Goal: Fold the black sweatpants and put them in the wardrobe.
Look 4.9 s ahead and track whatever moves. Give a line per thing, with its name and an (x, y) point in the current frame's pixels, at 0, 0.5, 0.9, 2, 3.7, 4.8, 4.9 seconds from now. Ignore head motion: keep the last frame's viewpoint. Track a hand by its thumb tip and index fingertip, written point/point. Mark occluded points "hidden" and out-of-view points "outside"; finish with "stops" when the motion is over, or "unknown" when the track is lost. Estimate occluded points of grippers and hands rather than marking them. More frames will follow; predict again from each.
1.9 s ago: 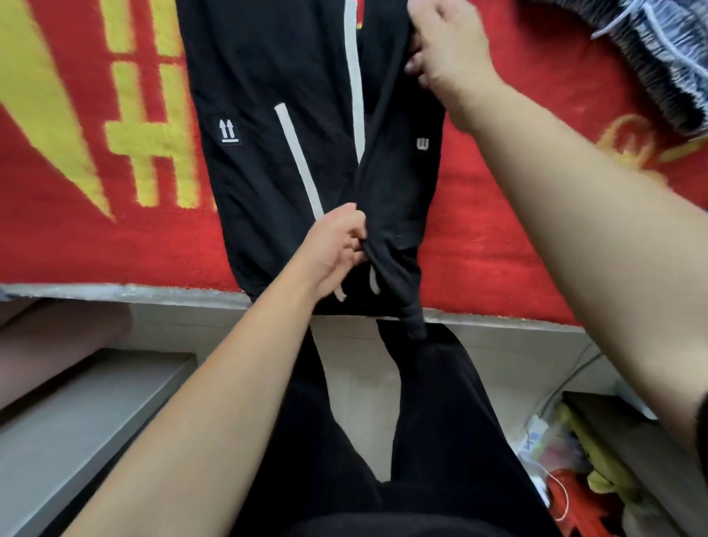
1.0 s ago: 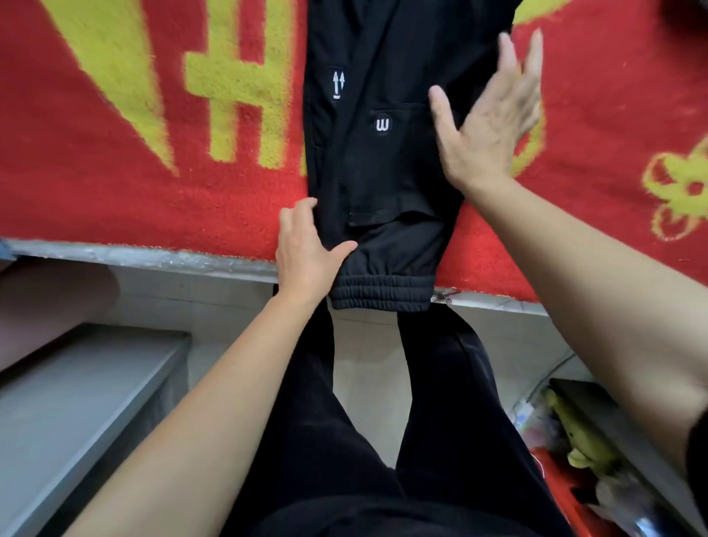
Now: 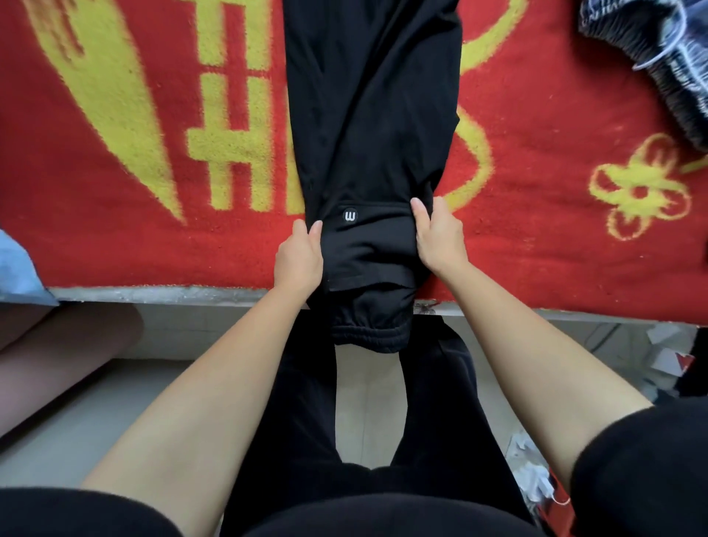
black sweatpants: (373, 138) (376, 129) (379, 87) (360, 19) outside (360, 2) (361, 6)
left hand: (314, 223)/(307, 242) (354, 108)/(331, 100) (344, 32)/(335, 47) outside outside outside outside
right hand: (417, 202)/(425, 218) (441, 66)/(448, 55) outside outside outside outside outside

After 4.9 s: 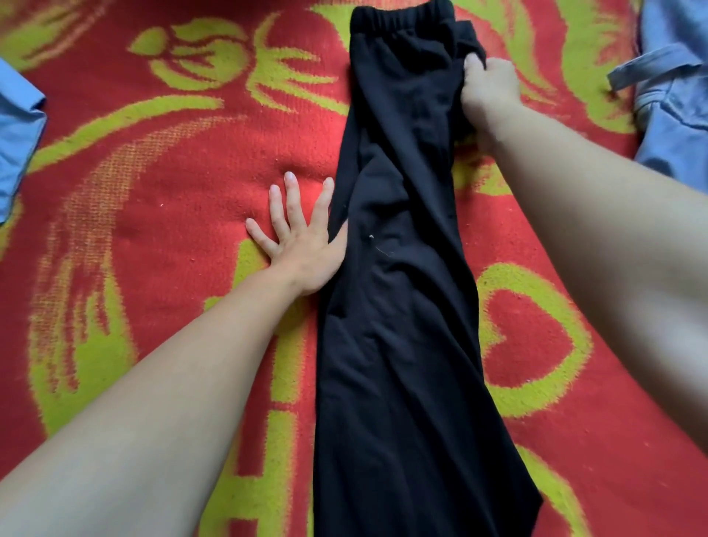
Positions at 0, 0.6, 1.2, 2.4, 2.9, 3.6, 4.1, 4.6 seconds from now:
black sweatpants: (400, 316) (413, 335) (479, 451) (414, 500) (426, 469) (424, 536) outside (423, 522)
left hand: (352, 222)/(329, 181) outside unknown
right hand: (468, 57)/(458, 81) outside unknown

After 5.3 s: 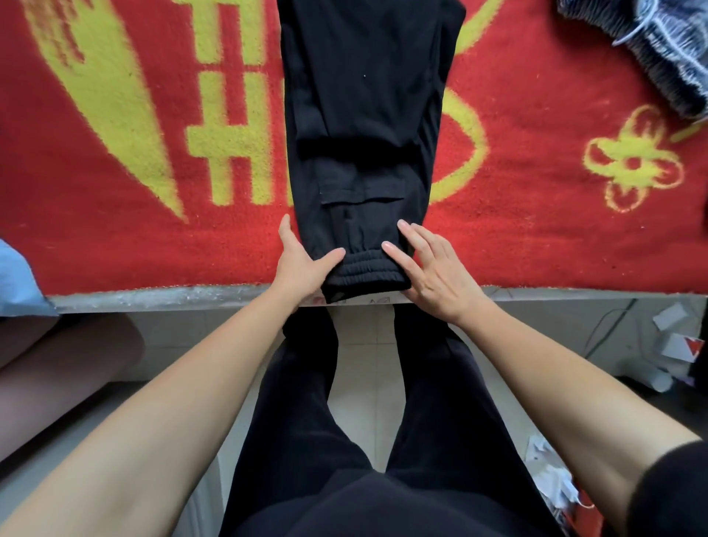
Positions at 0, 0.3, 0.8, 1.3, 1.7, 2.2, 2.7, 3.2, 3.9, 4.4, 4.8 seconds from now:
black sweatpants: (363, 138) (364, 128) (366, 95) (362, 72) (363, 74) (358, 117) outside hidden hidden hidden hidden
left hand: (342, 249)/(287, 215) (338, 240)/(342, 242) (317, 146)/(281, 126) (323, 40)/(271, 29) (330, 42)/(293, 70) (332, 97)/(306, 89) unknown
right hand: (407, 283)/(389, 238) (400, 276)/(401, 229) (421, 156)/(415, 130) (414, 21)/(455, 27) (412, 21)/(427, 53) (400, 88)/(411, 77) unknown

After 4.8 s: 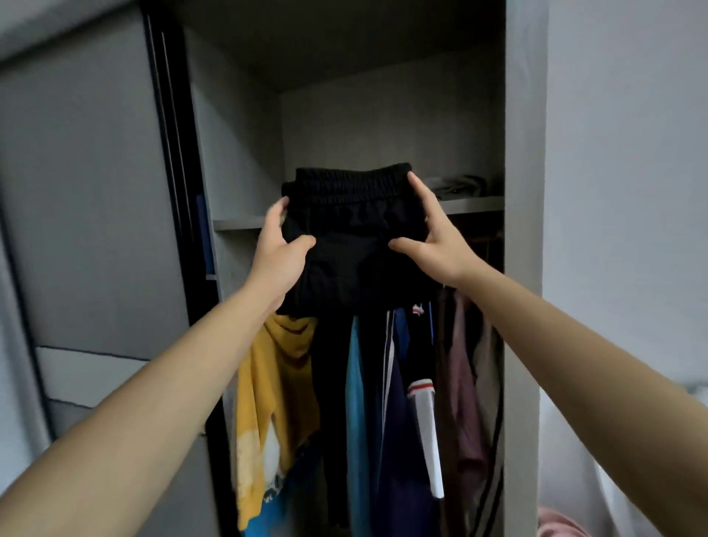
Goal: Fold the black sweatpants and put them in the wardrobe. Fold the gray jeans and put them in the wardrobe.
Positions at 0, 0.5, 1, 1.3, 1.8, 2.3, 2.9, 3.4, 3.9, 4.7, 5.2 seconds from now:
black sweatpants: (354, 241) (341, 169) (349, 151) (359, 194) (358, 194) (344, 198) (344, 198) hidden hidden hidden hidden
left hand: (312, 235)/(288, 195) (311, 166)/(296, 138) (340, 148)/(335, 130) (356, 186)/(356, 178) (358, 209)/(364, 198) (350, 170)/(344, 156) (361, 183)/(351, 157) (598, 324)/(595, 262) unknown
right hand: (391, 244)/(407, 172) (366, 164)/(370, 114) (380, 145)/(387, 109) (385, 181)/(395, 179) (386, 207)/(393, 192) (388, 165)/(397, 150) (433, 177)/(443, 145) outside unknown

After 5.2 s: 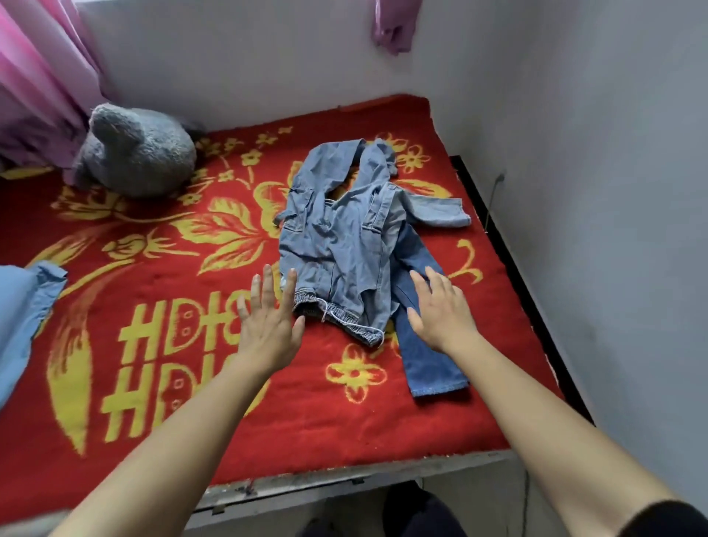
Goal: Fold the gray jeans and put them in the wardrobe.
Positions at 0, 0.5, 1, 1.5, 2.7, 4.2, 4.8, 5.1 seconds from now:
gray-blue cargo jeans with drawstring: (341, 238) (341, 238) (333, 278) (327, 320) (191, 29) (61, 145) (118, 262) (130, 339)
left hand: (303, 318)/(289, 270) (306, 323)/(291, 294) (287, 320)/(292, 314) (312, 399)/(297, 403) unknown
right hand: (409, 306)/(418, 268) (356, 344)/(359, 312) (374, 345)/(366, 328) (377, 398)/(373, 377) outside outside (48, 103)/(17, 66) (133, 288)/(157, 273)

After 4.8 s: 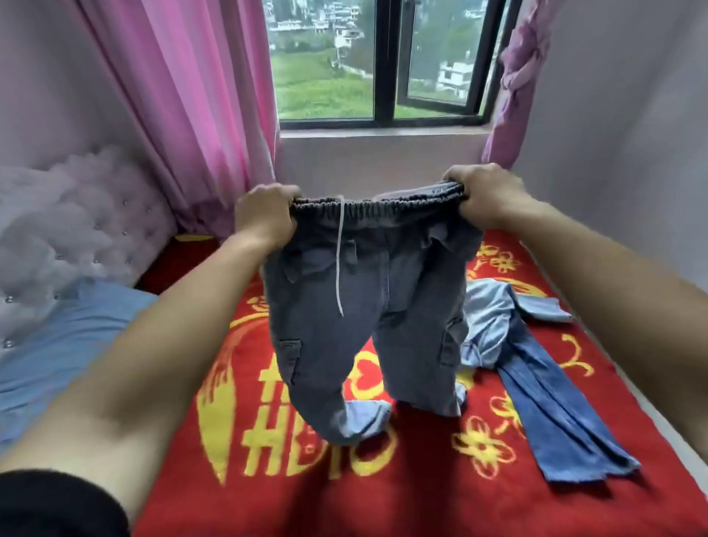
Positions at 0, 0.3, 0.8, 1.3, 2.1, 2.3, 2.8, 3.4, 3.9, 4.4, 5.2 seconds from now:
gray-blue cargo jeans with drawstring: (371, 299) (365, 355) (370, 322) (384, 149) (357, 367) (357, 386) (367, 458) (370, 472) (372, 463) (369, 459) (372, 455)
left hand: (287, 213)/(306, 198) (323, 325)/(301, 320) (310, 280)/(313, 278) (296, 72)/(304, 37) (307, 440)/(314, 432) (307, 489)/(312, 474) outside/(327, 525) outside (381, 527)/(378, 514) (405, 523)/(397, 495) (425, 515)/(418, 509)
right hand: (467, 202)/(444, 184) (426, 311)/(445, 303) (431, 256)/(415, 257) (480, 52)/(464, 19) (433, 432)/(419, 425) (436, 495)/(425, 486) outside/(428, 534) outside (449, 481)/(451, 489) (471, 490)/(469, 489) (461, 446)/(455, 461)

